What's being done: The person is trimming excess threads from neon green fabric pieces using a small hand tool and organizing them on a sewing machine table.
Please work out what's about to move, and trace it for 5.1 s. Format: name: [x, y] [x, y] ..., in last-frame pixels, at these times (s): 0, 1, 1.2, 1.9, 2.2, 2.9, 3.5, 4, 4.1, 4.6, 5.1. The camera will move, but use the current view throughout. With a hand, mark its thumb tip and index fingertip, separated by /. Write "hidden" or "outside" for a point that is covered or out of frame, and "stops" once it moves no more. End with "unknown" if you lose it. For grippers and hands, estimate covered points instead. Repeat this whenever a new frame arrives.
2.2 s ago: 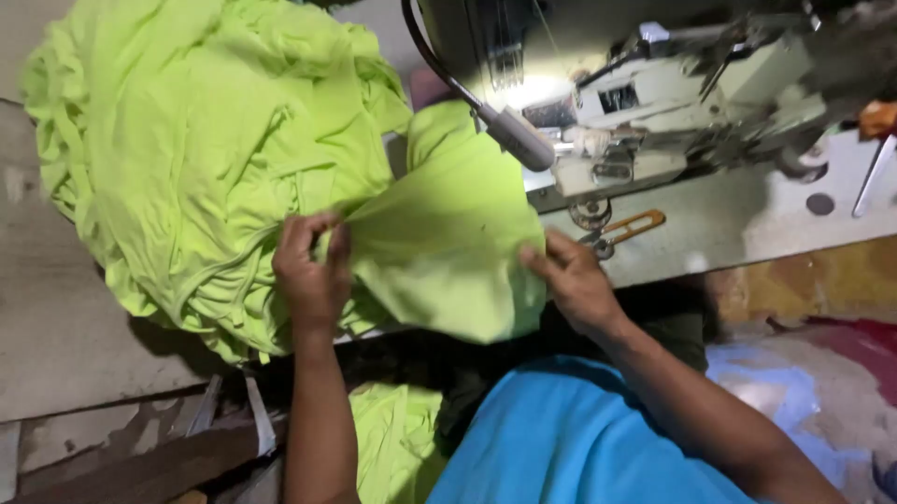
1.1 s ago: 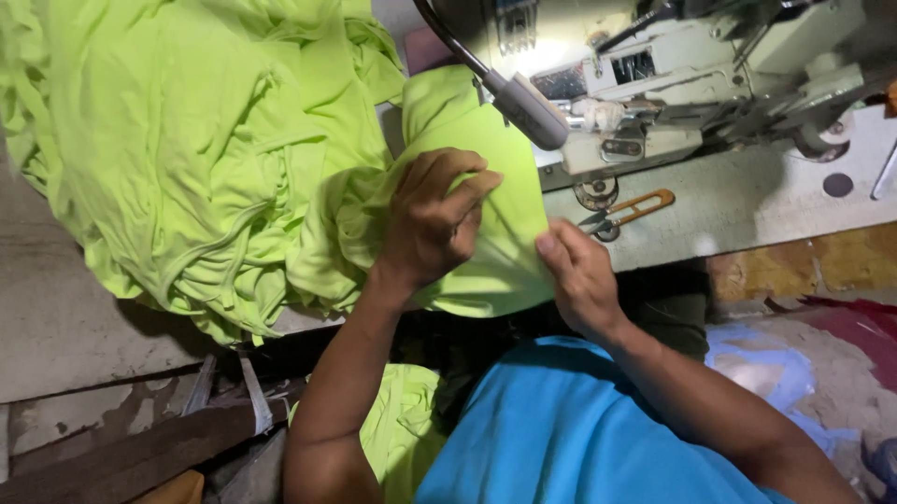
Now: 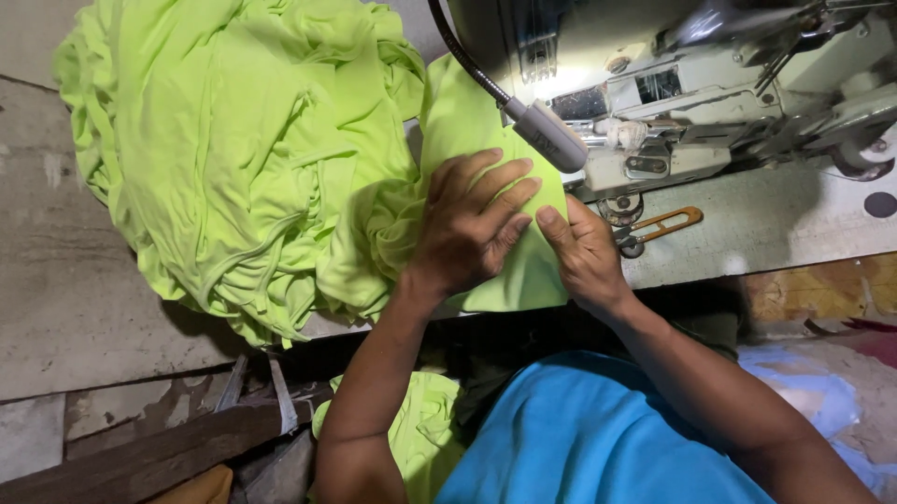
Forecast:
neon green garment: [462, 203] [479, 208] [473, 210] [440, 258] [435, 238] [445, 232] [444, 226] [458, 236] [462, 241] [462, 232] [463, 226]
left hand: [533, 218]/[539, 183] [490, 179]/[525, 161] [504, 184]/[525, 153] [324, 267]/[323, 247] [312, 226]/[306, 196] [291, 222]/[291, 199] [329, 227]/[308, 217] [348, 280]/[364, 280] [367, 285]/[375, 292] [446, 299]/[446, 301] [427, 284]/[430, 287]
right hand: [545, 197]/[536, 224] [566, 229]/[551, 243] [554, 210]/[542, 233] [552, 281]/[540, 270] [580, 210]/[556, 210] [578, 258]/[558, 268] [541, 202]/[534, 225] [560, 213]/[544, 222] [550, 214]/[535, 220] [531, 205]/[529, 205] [534, 213]/[529, 223]

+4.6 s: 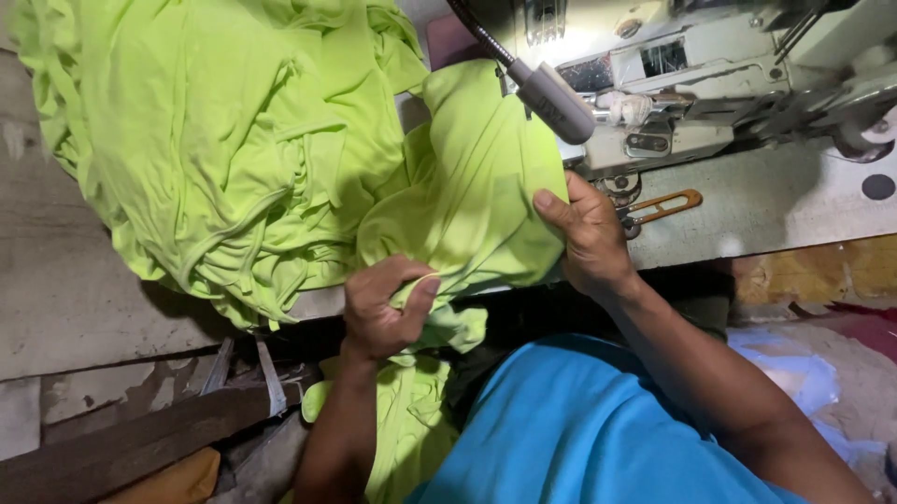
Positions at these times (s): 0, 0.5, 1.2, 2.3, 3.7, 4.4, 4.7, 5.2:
neon green garment: [455, 210] [457, 203] [459, 204] [465, 191] [432, 197] [442, 196] [444, 189] [475, 186]
orange-handled thread snips: [657, 209] [657, 209] [657, 209] [657, 209] [655, 242] [578, 208] [587, 225] [599, 250]
left hand: [438, 279]/[438, 282] [419, 264]/[422, 267] [392, 242]/[403, 247] [517, 266]/[507, 255] [500, 207]/[522, 202] [531, 219]/[544, 239] [521, 235]/[520, 237] [473, 178]/[484, 163]
right hand: [529, 181]/[526, 182] [531, 190]/[525, 201] [519, 210]/[522, 191] [557, 196]/[550, 185] [676, 234]/[677, 234] [569, 209]/[573, 196] [558, 221]/[581, 202] [565, 258]/[572, 267]

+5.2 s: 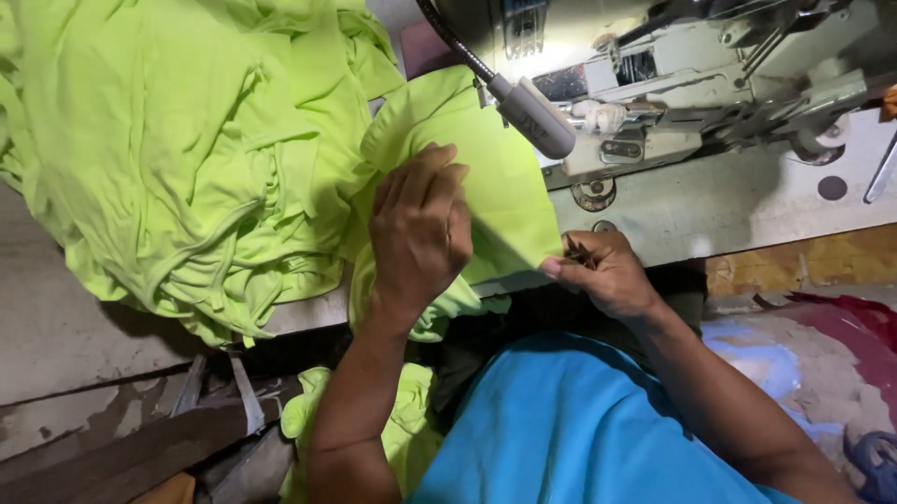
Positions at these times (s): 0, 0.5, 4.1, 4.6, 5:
neon green garment: [455, 196] [440, 180] [451, 210] [441, 221] [433, 230]
orange-handled thread snips: [579, 256] [575, 224] hidden hidden hidden
left hand: [453, 189]/[464, 174] [485, 193]/[508, 175] [467, 87]/[463, 90] unknown
right hand: [546, 265]/[553, 274] [538, 229]/[545, 239] unknown

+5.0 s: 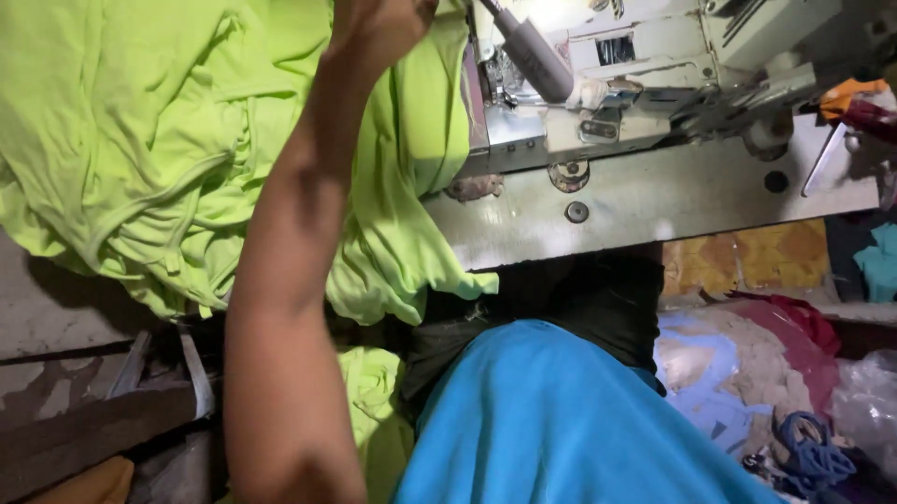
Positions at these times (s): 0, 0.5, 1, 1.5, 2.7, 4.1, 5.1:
neon green garment: [416, 197] [405, 207] [390, 202] [376, 207] [294, 424] [277, 366] [277, 366]
neon green garment: hidden hidden hidden hidden hidden [308, 157] [344, 166]
orange-handled thread snips: hidden hidden [484, 128] [540, 168] [605, 201] stops

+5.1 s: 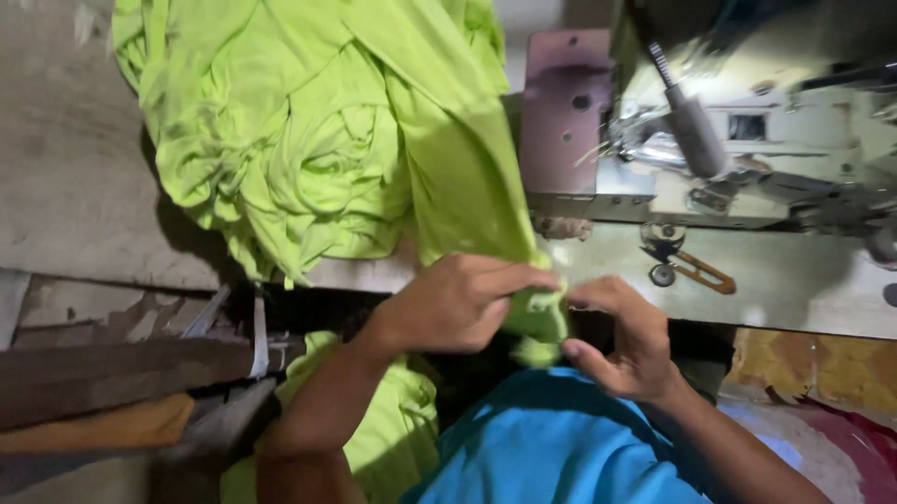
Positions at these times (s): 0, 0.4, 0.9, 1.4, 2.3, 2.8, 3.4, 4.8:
neon green garment: [469, 189] [486, 171] [492, 142] [490, 166] [489, 158] [485, 165] [487, 159] [481, 158]
left hand: [505, 296]/[557, 284] [588, 277]/[573, 267] [566, 219]/[560, 218] [562, 253]/[562, 253] [489, 225]/[493, 233] [530, 273]/[530, 251] [532, 270]/[538, 267] [533, 250]/[536, 264]
right hand: [563, 341]/[570, 298] [612, 282]/[595, 277] [583, 245]/[580, 243] [585, 265]/[578, 252] [582, 264]/[581, 260] [589, 261]/[574, 273] [612, 221]/[592, 257] [563, 259]/[556, 265]

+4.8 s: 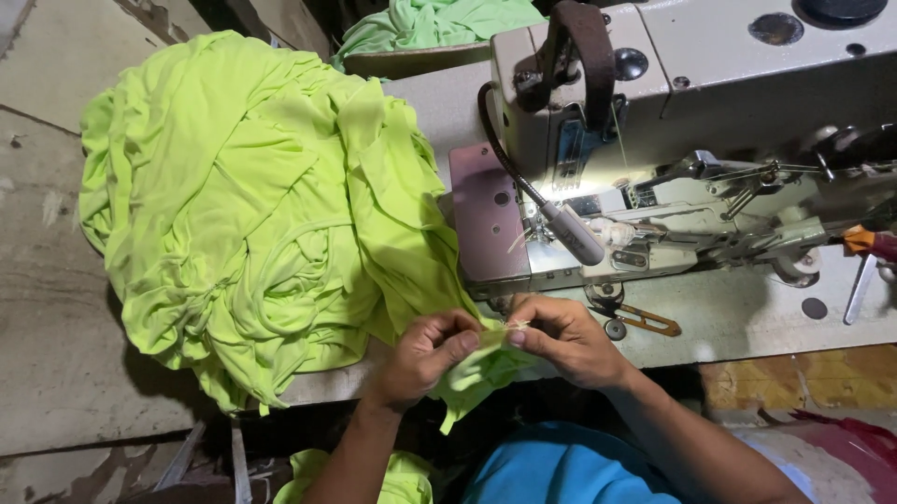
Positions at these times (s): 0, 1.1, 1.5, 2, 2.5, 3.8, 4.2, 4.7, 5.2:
neon green garment: [418, 266] [414, 259] [412, 252] [414, 248] [420, 242] [425, 248] stops
left hand: [480, 335]/[486, 348] [500, 340]/[499, 346] [465, 316]/[462, 333] [456, 312]/[455, 288] [477, 301]/[487, 302] [475, 324]/[488, 306] [469, 313]/[478, 316] [506, 325]/[501, 303] [482, 327]/[492, 311]
right hand: [508, 338]/[504, 344] [514, 338]/[515, 351] [523, 337]/[505, 343] [559, 298]/[545, 284] [535, 304]/[532, 287] [541, 303]/[534, 291] [549, 292]/[537, 284] [544, 297]/[533, 298] [559, 280]/[544, 281]

